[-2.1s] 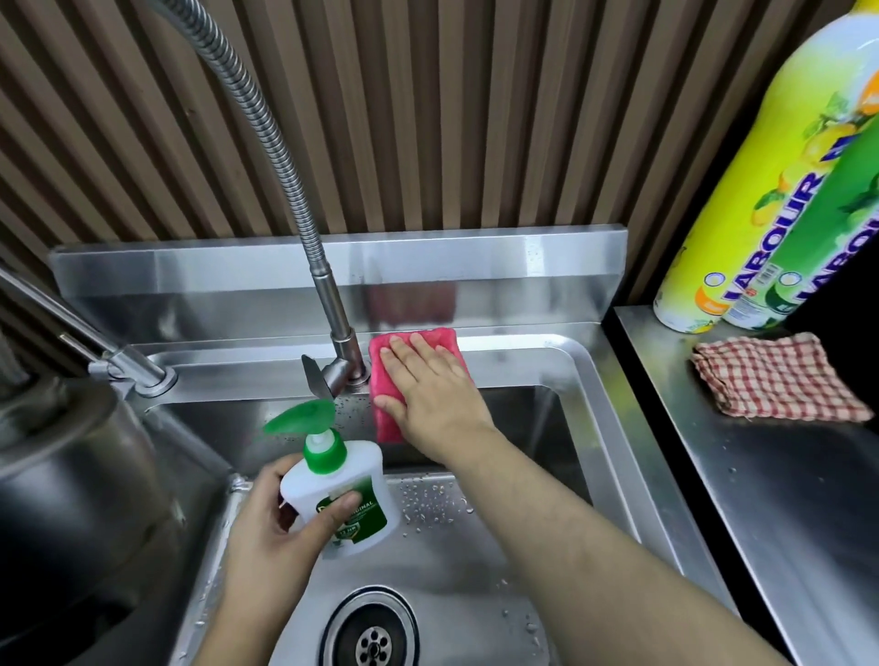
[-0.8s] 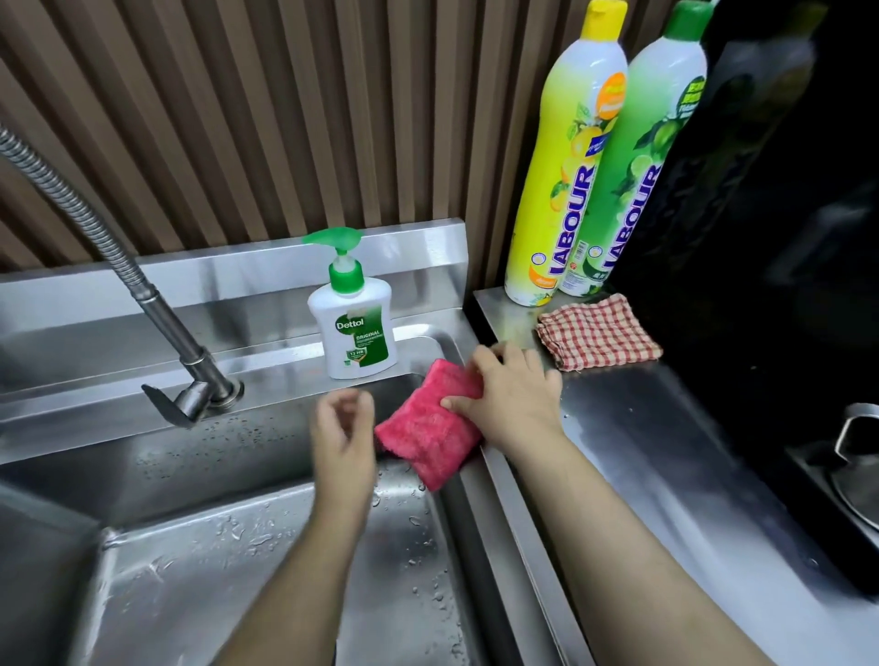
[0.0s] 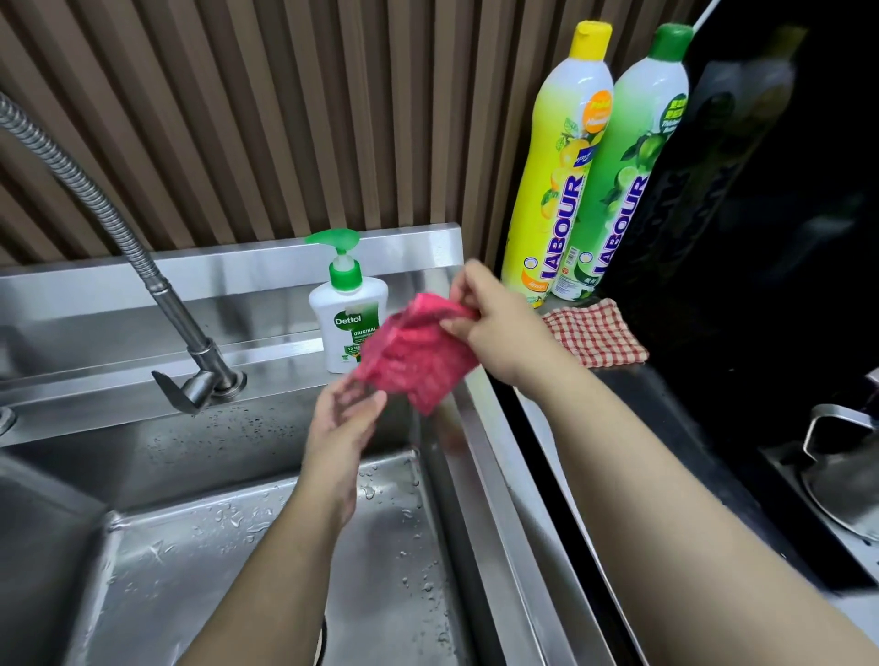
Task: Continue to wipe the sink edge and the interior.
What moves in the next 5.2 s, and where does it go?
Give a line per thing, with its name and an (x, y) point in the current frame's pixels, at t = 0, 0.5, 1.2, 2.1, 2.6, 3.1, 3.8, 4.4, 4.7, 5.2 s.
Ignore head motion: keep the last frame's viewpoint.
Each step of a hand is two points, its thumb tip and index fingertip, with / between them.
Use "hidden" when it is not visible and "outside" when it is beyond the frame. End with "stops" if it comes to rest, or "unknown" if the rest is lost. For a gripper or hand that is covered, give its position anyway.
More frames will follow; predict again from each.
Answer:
pink cleaning cloth: (418, 352) (447, 390) (527, 520) outside outside outside outside outside outside outside
left hand: (386, 397)/(368, 373) (371, 305)/(332, 273) (425, 414)/(446, 405) (533, 565)/(558, 509) (532, 578)/(559, 522) outside outside unknown
right hand: (445, 317)/(453, 306) (430, 393)/(448, 391) (485, 580)/(483, 522) outside outside outside outside outside outside outside

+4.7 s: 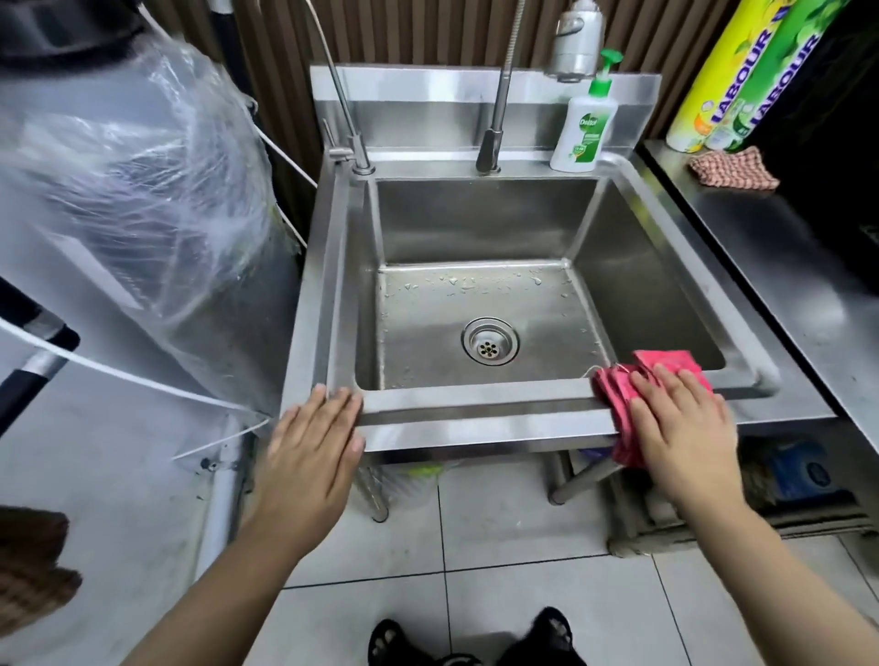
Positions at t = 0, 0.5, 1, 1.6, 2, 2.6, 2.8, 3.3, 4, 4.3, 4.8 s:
pink cleaning cloth: (648, 398) (525, 403) (328, 399) (342, 253) (343, 199) (344, 195) (381, 174) (451, 157) (467, 262) (483, 278) (469, 301)
left hand: (358, 430)/(355, 399) (324, 428)/(331, 396) (288, 469)/(305, 426) (329, 298)/(327, 274) (331, 267)/(336, 262) (339, 211)/(346, 207) (345, 193)/(353, 191) (359, 180)/(361, 185) (361, 187)/(360, 183) (363, 195)/(362, 184) (364, 195)/(363, 188)
right hand: (634, 400)/(636, 387) (509, 413)/(516, 398) (307, 399)/(291, 357) (326, 246)/(314, 223) (328, 181)/(321, 163) (331, 190)/(335, 170) (378, 171)/(375, 144) (424, 160)/(441, 142) (466, 252)/(469, 233) (466, 284)/(485, 273) (471, 314)/(466, 301)

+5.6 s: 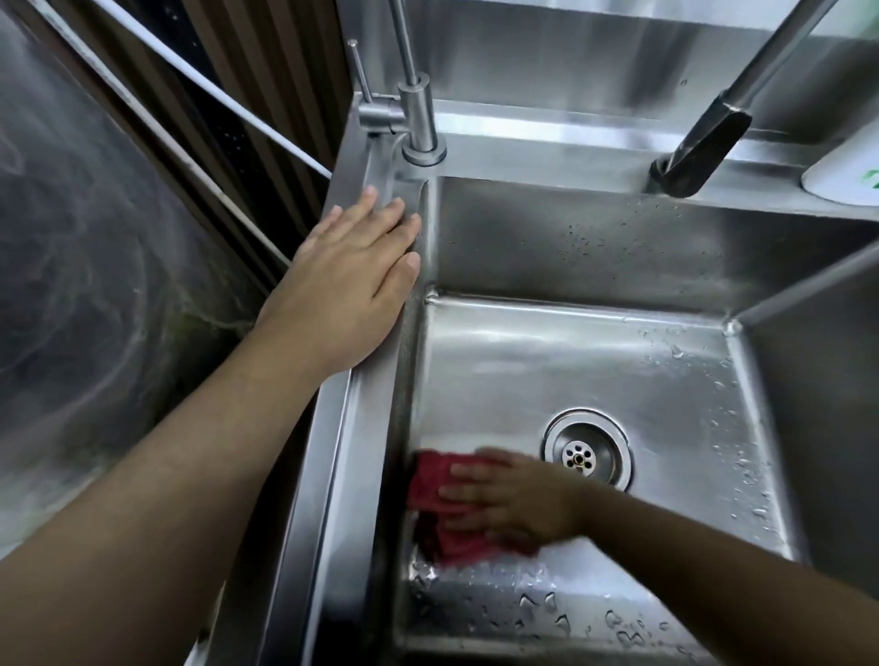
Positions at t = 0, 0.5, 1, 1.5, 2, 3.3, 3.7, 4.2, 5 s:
pink cleaning cloth: (456, 505) (443, 477) (460, 336) (460, 481) (499, 604) (544, 623) (546, 613) (477, 577) (722, 572)
left hand: (411, 249)/(415, 204) (414, 259)/(414, 206) (414, 256)/(417, 206) (413, 255)/(415, 208) (410, 245)/(416, 200) (512, 643)/(573, 653) (544, 651)/(578, 627) (425, 606)/(497, 616) (738, 616)/(764, 570)
right hand: (490, 532)/(454, 516) (456, 536)/(436, 495) (461, 356)/(455, 311) (511, 538)/(458, 487) outside/(514, 631) outside outside outside outside

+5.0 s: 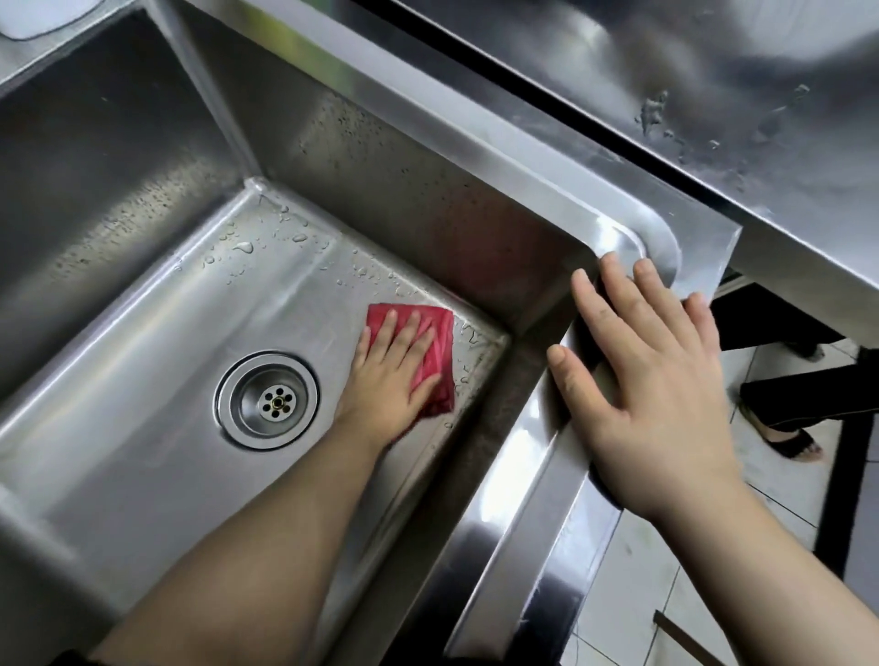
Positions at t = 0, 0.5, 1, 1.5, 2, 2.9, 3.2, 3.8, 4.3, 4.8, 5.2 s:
pink cleaning cloth: (411, 357) (446, 393) (395, 332) (369, 318) (183, 333) (282, 229) (437, 353) (246, 253) (137, 342) (404, 318) (403, 329)
left hand: (438, 371)/(428, 324) (450, 413)/(465, 379) (413, 330)/(396, 287) (389, 315)/(366, 297) (200, 322)/(155, 317) (315, 219)/(283, 202) (468, 382)/(465, 337) (268, 252)/(242, 246) (174, 331)/(125, 330) (438, 342)/(413, 299) (383, 323)/(356, 326)
right hand: (558, 341)/(572, 267) (560, 338)/(573, 270) (562, 339)/(579, 258) (423, 132)/(392, 82) (418, 136)/(396, 104) (419, 144)/(398, 97) (422, 141)/(398, 96) (421, 143)/(397, 98) (420, 151)/(397, 99) (423, 145)/(402, 101) (426, 118)/(384, 52)

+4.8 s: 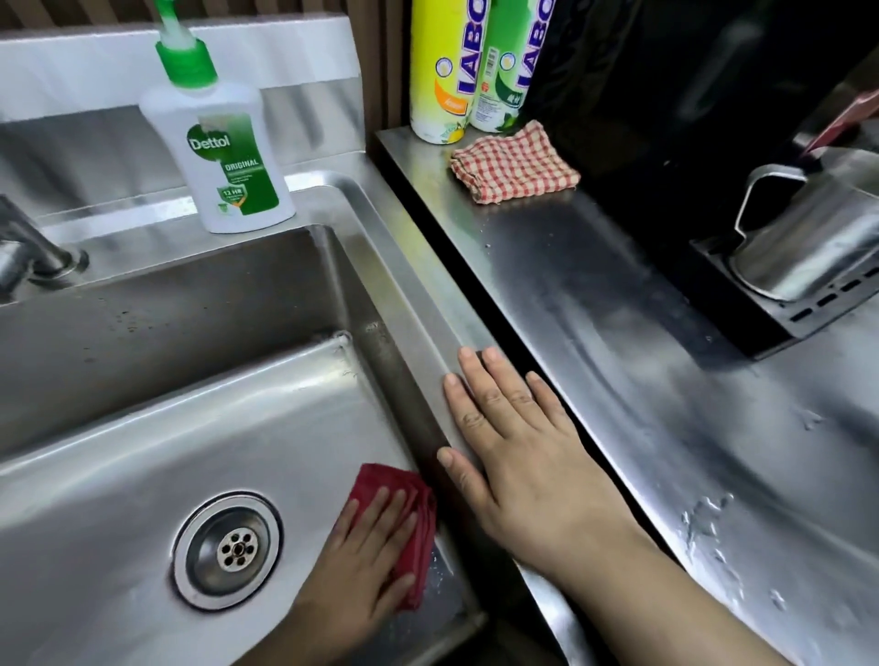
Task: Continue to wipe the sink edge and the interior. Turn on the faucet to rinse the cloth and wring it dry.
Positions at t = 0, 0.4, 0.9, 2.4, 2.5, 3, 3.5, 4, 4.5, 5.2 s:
pink cleaning cloth: (393, 529) (385, 541) (315, 531) (114, 590) (114, 589) (104, 586) (127, 586) (144, 579) (148, 604) (135, 627)
flexible metal faucet hose with spray head: (14, 227) (14, 227) (14, 227) outside outside outside stops
metal faucet lever handle: (7, 268) (7, 268) (7, 268) (7, 268) (7, 268) outside outside outside stops
left hand: (412, 577)/(413, 511) (367, 529)/(347, 509) (321, 519)/(318, 506) (41, 535)/(107, 501) (45, 535)/(103, 499) (25, 552)/(91, 516) (61, 543)/(111, 512) (91, 539)/(124, 510) (95, 557)/(121, 520) (34, 590)/(110, 543)
right hand: (447, 442)/(456, 379) (447, 440)/(447, 354) (457, 453)/(446, 356) outside outside outside outside (209, 429)/(217, 444) (203, 531)/(210, 540) (121, 565)/(104, 554)

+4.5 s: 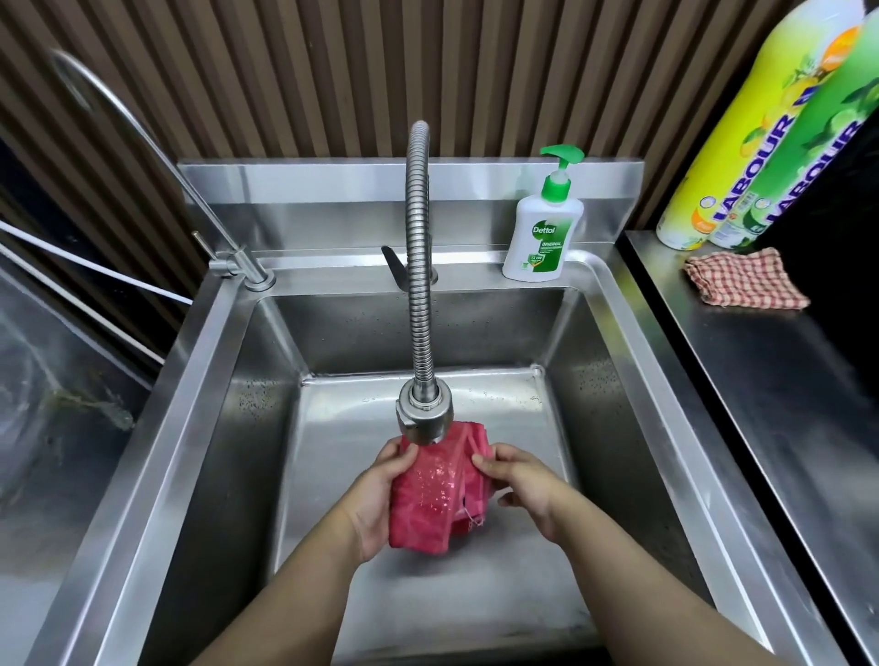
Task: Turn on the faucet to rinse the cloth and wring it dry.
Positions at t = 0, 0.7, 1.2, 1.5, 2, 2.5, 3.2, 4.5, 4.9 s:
pink cleaning cloth: (437, 488) (440, 495) (435, 477) (406, 469) (414, 480) (408, 470) (389, 461) (416, 476) (420, 455)
flexible metal faucet hose with spray head: (419, 268) (419, 268) (419, 268) (419, 268) (419, 268) (419, 268) (419, 268) (423, 261) (422, 156)
metal faucet lever handle: (396, 268) (396, 268) (396, 268) (396, 268) (396, 268) (396, 268) (387, 248) (401, 267) (401, 267)
left hand: (423, 447)/(433, 433) (412, 448)/(440, 441) (395, 446)/(408, 433) (374, 429)/(384, 426) (386, 431)/(387, 438) (398, 425)/(416, 426) (372, 414)/(400, 422) (400, 416)/(429, 418) (405, 396)/(434, 406)
right hand: (471, 460)/(474, 467) (433, 457)/(427, 447) (451, 435)/(434, 428) (429, 440)/(420, 424) (422, 451)/(422, 428) (417, 428)/(409, 410) (372, 226)/(370, 222) (404, 426)/(406, 373) (407, 330)/(408, 296)

